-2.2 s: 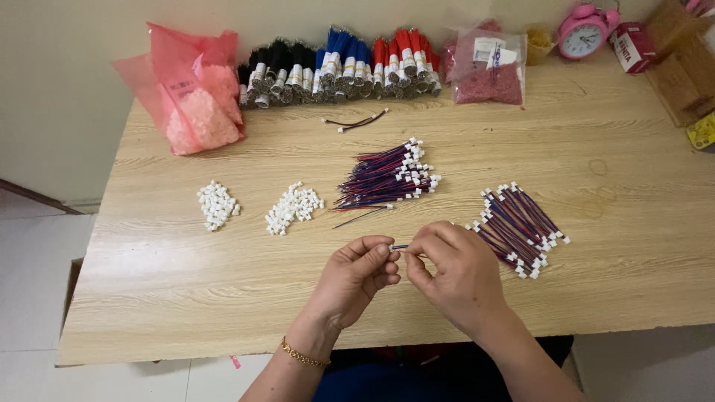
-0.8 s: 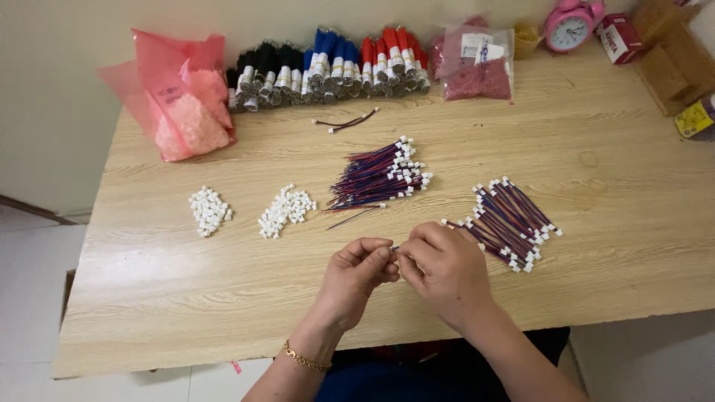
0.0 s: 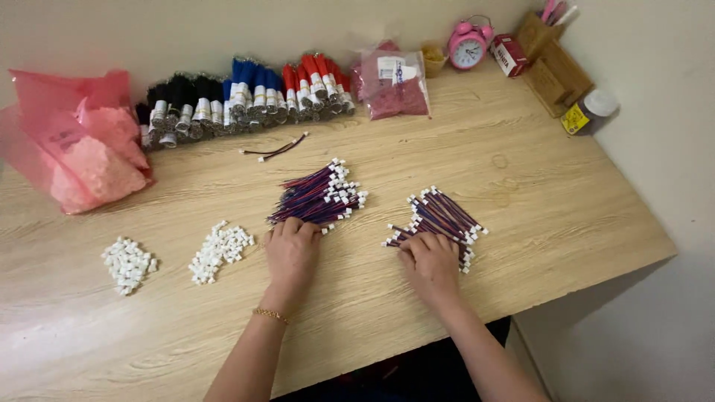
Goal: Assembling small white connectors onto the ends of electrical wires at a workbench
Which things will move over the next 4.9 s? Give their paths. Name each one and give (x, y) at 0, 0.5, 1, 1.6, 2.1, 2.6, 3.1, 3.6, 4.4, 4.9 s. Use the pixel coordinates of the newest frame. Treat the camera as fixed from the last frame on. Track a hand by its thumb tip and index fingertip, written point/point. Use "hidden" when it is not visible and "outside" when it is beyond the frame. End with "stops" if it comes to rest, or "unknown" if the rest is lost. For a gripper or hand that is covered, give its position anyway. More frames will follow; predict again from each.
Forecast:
red, blue and black wire set: (299, 234) (324, 268) (320, 310) (334, 299) (352, 287) (353, 280) (355, 287) (350, 286) (359, 283) (360, 281)
small white connector: (390, 227) (380, 246) stops
left hand: (319, 234)/(315, 232) (344, 270)/(342, 271) (335, 298)/(347, 279) (352, 291)/(358, 287) (349, 287)/(352, 292) (329, 286)/(328, 298) (313, 274)/(327, 275) (333, 284)/(333, 288) (273, 247)/(266, 235) (248, 266)/(250, 267)
right hand: (401, 255)/(403, 250) (350, 267)/(353, 259) (358, 296)/(354, 292) (366, 287)/(363, 273) (375, 273)/(375, 249) (387, 258)/(390, 238) (351, 282)/(357, 289) (349, 284)/(349, 289) (352, 281)/(355, 282) (354, 265)/(355, 266)

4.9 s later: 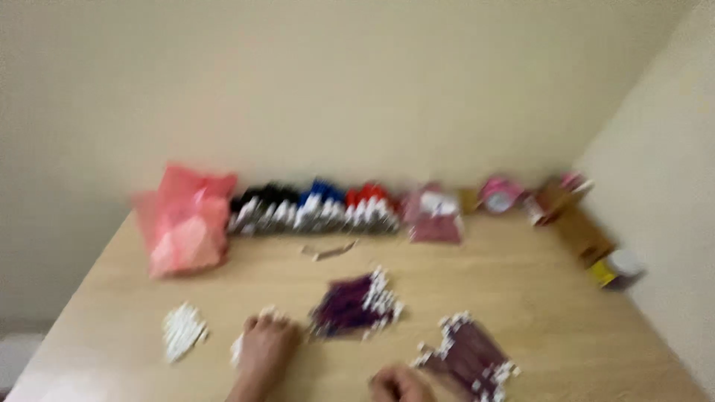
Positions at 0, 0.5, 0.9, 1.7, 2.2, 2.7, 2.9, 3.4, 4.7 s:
red, blue and black wire set: (402, 372) (401, 373) (430, 361) (437, 369) (430, 383) (434, 396) (430, 391) (413, 376) (398, 366)
small white connector: hidden hidden hidden (394, 347) (393, 362) (397, 375) (394, 373) (384, 366) (378, 356)
left hand: (292, 340)/(292, 342) (306, 312)/(309, 304) (370, 336)/(377, 329) (391, 353)/(395, 340) (388, 363)/(396, 354) (391, 377)/(399, 365) (388, 373)/(394, 363) (378, 366)/(383, 360) (372, 358)/(377, 348)
right hand: (393, 359)/(394, 360) (384, 368)/(386, 372) (410, 358)/(409, 358) (423, 364)/(421, 369) (414, 375)/(411, 380) (421, 389)/(416, 393) (417, 385)/(417, 392) (404, 375)/(403, 379) (388, 374)/(388, 375)

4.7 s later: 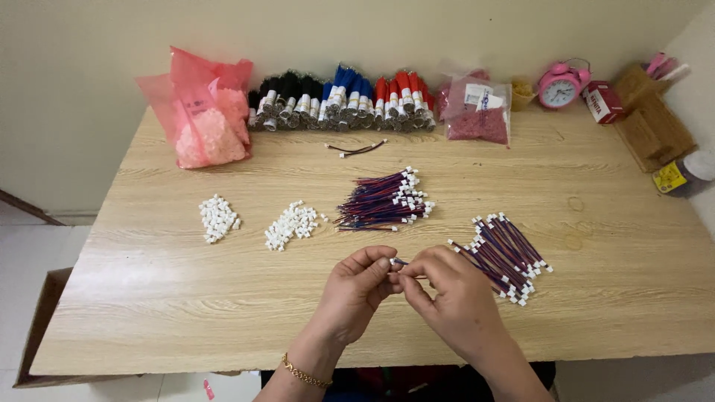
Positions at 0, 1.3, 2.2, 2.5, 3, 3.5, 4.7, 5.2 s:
red, blue and black wire set: (416, 268) (445, 282) (478, 267) stops
red, blue and black wire set: (366, 229) (366, 229) (387, 228) (402, 240) (427, 235) (413, 248) (429, 269) (418, 257)
red, blue and black wire set: hidden hidden hidden hidden hidden hidden (349, 253) (383, 223)
small white connector: (393, 261) (417, 273) (456, 239) stops
left hand: (388, 263)/(393, 254) (357, 249)/(361, 240) (401, 229)/(396, 234) (414, 248)/(421, 239) (391, 236)/(393, 246) (402, 246)/(399, 252) (374, 248)/(368, 237) (329, 217)/(325, 218)
right hand: (404, 276)/(404, 277) (421, 281)/(426, 281) (411, 235)/(407, 235) (423, 243)/(415, 234) (472, 236)/(470, 227) (407, 252)/(410, 252) (417, 266)/(415, 269) (405, 255)/(402, 260)

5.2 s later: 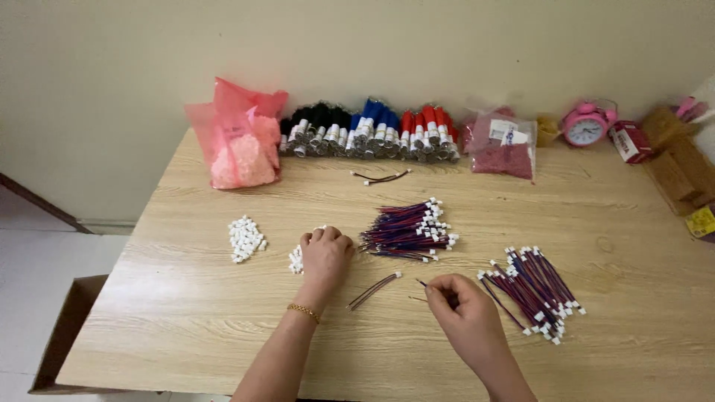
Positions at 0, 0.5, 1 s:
left hand: (352, 246)/(348, 246) (403, 272)/(407, 262) (411, 274)/(415, 265)

